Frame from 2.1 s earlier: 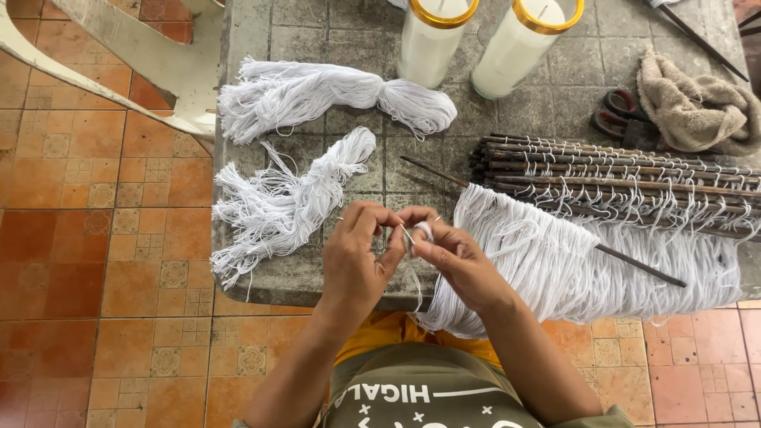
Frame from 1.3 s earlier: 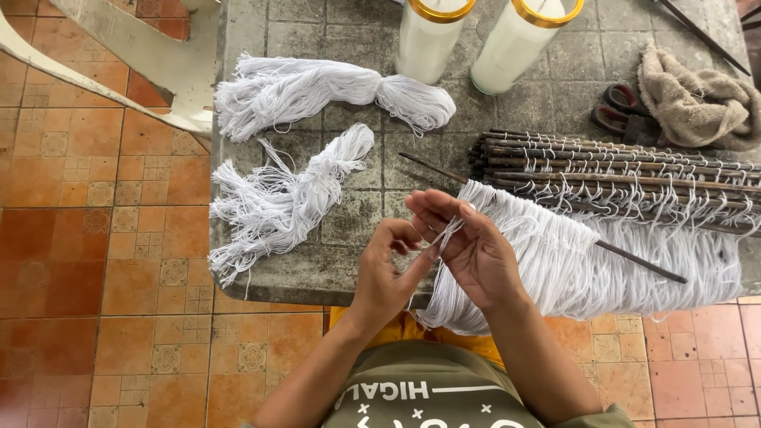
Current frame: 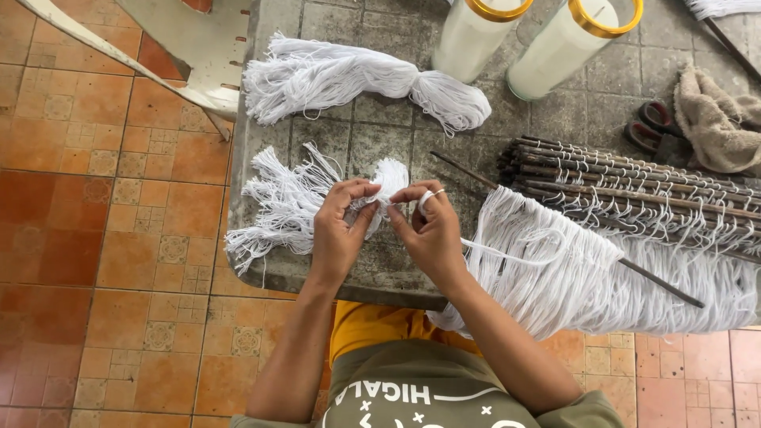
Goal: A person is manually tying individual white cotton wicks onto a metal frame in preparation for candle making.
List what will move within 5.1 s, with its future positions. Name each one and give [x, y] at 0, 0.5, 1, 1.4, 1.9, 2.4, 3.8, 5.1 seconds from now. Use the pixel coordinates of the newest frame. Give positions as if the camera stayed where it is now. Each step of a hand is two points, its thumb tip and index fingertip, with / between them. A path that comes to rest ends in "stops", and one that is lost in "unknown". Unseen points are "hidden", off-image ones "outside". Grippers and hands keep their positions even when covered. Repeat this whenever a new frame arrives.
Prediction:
twisted bundle of white wicks: [309, 214] [314, 210] [309, 184] [317, 180] stops
small bunch of knotted wick loops: [487, 250] [513, 209] [616, 286] [609, 261] [532, 271] [504, 261] [528, 265] [483, 223]
single white cotton wick: hidden [431, 204] [504, 327] [502, 230] [398, 224] [394, 215] [443, 236] [424, 228]
left hand: [377, 202]/[377, 189] [383, 202]/[388, 185] [403, 164]/[414, 135] [444, 237]/[467, 220] [343, 210]/[348, 193] [390, 235]/[401, 230] [449, 248]/[448, 257] [405, 236]/[405, 237]
right hand: [392, 210]/[395, 203] [455, 214]/[461, 210] [550, 309]/[559, 308] [612, 214]/[616, 216] [431, 231]/[449, 228] [398, 227]/[403, 229] [442, 245]/[436, 237] [436, 235]/[439, 231]

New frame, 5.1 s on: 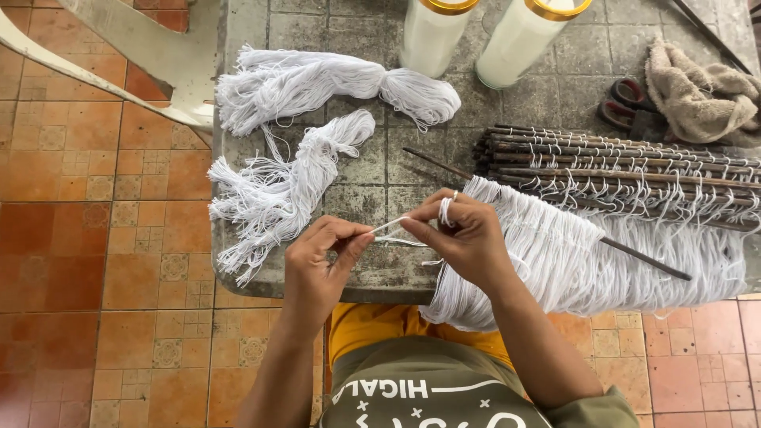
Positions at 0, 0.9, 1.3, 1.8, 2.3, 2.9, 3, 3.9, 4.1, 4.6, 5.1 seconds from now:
small bunch of knotted wick loops: [446, 214] [435, 211] [470, 230] [496, 222] [491, 228] [471, 231] [473, 230] [469, 225] [472, 224] [471, 233] [467, 236]
single white cotton wick: [389, 225] [396, 238] [388, 261] [447, 239] [453, 233] [432, 238] [434, 239] [428, 238] [418, 238] [424, 243] [402, 241]
left hand: [371, 234]/[371, 234] [389, 257]/[395, 255] [414, 245]/[413, 241] [449, 248]/[440, 240] [451, 237]/[454, 235] [417, 227]/[426, 235] [415, 226]/[423, 234] [422, 238]/[423, 245] [415, 236]/[414, 240] [443, 243]/[438, 239] [452, 252]/[424, 222]
right hand: [402, 230]/[404, 226] [387, 231]/[384, 224] [422, 255]/[423, 242] [448, 231]/[456, 225] [455, 240]/[456, 239] [447, 234]/[443, 247] [448, 235]/[445, 245] [435, 240]/[425, 231] [426, 245]/[426, 242] [496, 211]/[437, 196] [498, 210]/[454, 189]

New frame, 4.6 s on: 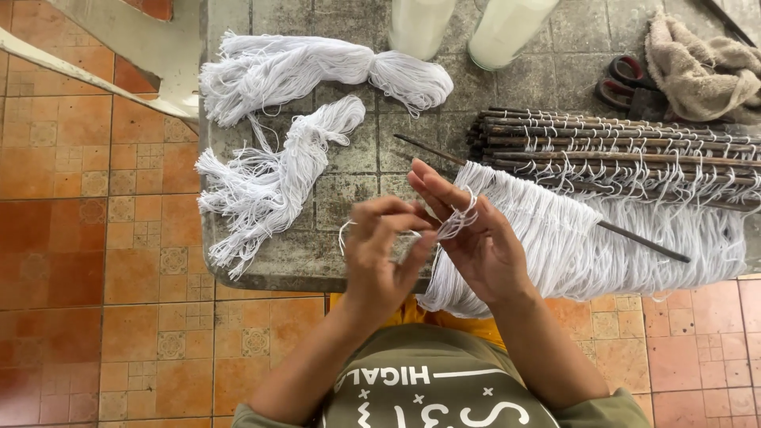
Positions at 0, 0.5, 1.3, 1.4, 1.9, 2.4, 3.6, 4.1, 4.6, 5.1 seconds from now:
twisted bundle of white wicks: [283, 178] [283, 178] [272, 206] [270, 207] [275, 209] [278, 208] [280, 208] [288, 211] [291, 211] [294, 213]
small bunch of knotted wick loops: [458, 221] [455, 224] [434, 269] [429, 266] [428, 273] [430, 271] [433, 268] [427, 277] stops
single white cotton wick: [410, 233] [389, 231] hidden hidden hidden hidden hidden hidden hidden hidden
left hand: [430, 232]/[426, 228] [440, 241]/[412, 211] [331, 174]/[330, 154] [334, 185]/[336, 164] [340, 197]/[345, 179] [340, 197]/[352, 181] [340, 195]/[355, 177] [350, 202]/[362, 187] [353, 199]/[353, 199] [371, 206]/[376, 193]
right hand: [483, 198]/[423, 183] [487, 196]/[442, 176] [426, 217]/[419, 207] [398, 212]/[398, 200] [372, 199]/[373, 187] [385, 190]/[387, 186] [394, 191]/[395, 187] [384, 196]/[383, 196] [393, 196]/[391, 197] [383, 201]/[379, 198]

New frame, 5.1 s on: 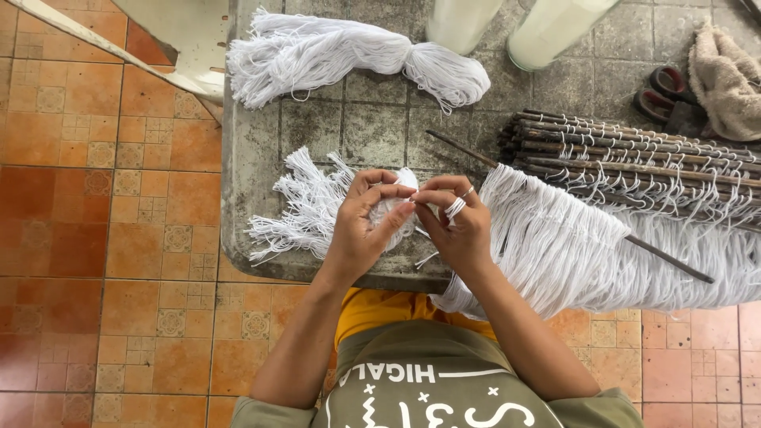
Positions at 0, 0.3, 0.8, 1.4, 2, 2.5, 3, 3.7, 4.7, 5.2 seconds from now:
twisted bundle of white wicks: [323, 206] [323, 208] [320, 209] [323, 206] [301, 144] [309, 159] stops
small bunch of knotted wick loops: [459, 285] [460, 289] [460, 288] [477, 281] [609, 301] [593, 245] [532, 251] [533, 251] [560, 263] [570, 248]
single white cotton wick: hidden hidden hidden [457, 203] [491, 197] [518, 193] [374, 211] [382, 226] [447, 228] [457, 200]
left hand: [406, 205]/[411, 192] [401, 201]/[401, 200] [402, 198]/[402, 199] [424, 229]/[426, 216] [372, 129]/[374, 86] [391, 198]/[405, 185] [358, 221]/[351, 214] [370, 251]/[360, 253] [446, 252]/[451, 219] [302, 202]/[301, 198]
right hand: [416, 200]/[414, 197] [427, 193]/[426, 194] [415, 198]/[414, 200] [478, 190]/[484, 185] [643, 313]/[671, 361] [691, 170]/[696, 188] [389, 222]/[395, 208] [391, 226]/[406, 221] [439, 227]/[455, 236] [701, 188]/[672, 203]

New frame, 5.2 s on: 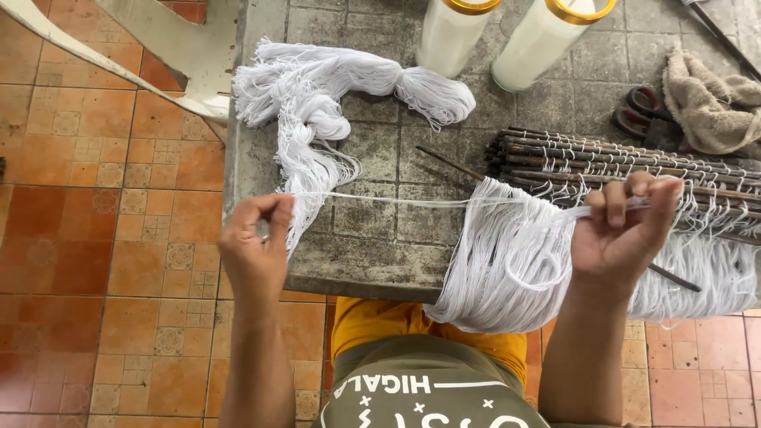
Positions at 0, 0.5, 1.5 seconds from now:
small bunch of knotted wick loops: [549, 250] [543, 267] [491, 219]
single white cotton wick: [440, 203] [411, 227] [449, 230]
left hand: [296, 206]/[295, 203] [401, 242]/[399, 241] [448, 249]/[438, 241]
right hand: [664, 189]/[641, 204] [421, 233]/[421, 224] [447, 226]/[452, 220]

